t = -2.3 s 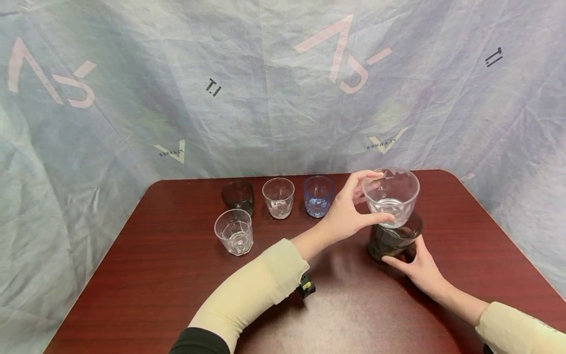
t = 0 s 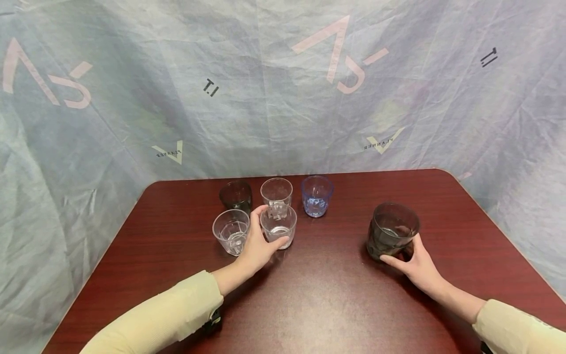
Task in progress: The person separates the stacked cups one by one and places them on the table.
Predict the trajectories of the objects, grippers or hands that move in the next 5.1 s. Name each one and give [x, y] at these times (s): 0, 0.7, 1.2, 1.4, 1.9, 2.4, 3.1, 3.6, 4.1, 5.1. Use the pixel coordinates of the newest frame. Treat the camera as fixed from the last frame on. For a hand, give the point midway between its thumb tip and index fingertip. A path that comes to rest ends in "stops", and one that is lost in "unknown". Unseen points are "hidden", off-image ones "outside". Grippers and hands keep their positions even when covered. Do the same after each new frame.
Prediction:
smoky gray plastic cup: [394, 227] [394, 227] [394, 227] [394, 227] [394, 227] [395, 229] [394, 227] [391, 213] [375, 205] [331, 228]
left hand: [278, 221] [307, 193] [369, 199] [382, 205] [390, 220] [391, 225] [391, 228] [386, 215] [371, 208] [330, 228]

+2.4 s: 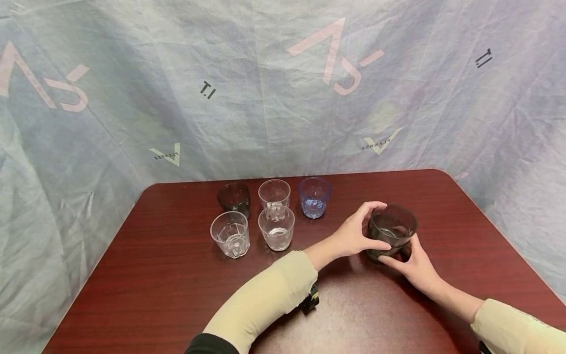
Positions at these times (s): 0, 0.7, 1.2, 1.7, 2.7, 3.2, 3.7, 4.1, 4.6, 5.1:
smoky gray plastic cup: [392, 229] [392, 228] [388, 214] [373, 206] [329, 229] [324, 229] stops
smoky gray plastic cup: [386, 244] [386, 244] [386, 244] [386, 244] [386, 244] [386, 244] [386, 239] [387, 228] [374, 218] [367, 224]
left hand: [389, 225] [388, 229] [383, 216] [368, 209] [328, 229] [324, 227] stops
right hand: [389, 240] [390, 241] [390, 245] [389, 243] [390, 244] [389, 244] [389, 244] [390, 232] [377, 221] [371, 228]

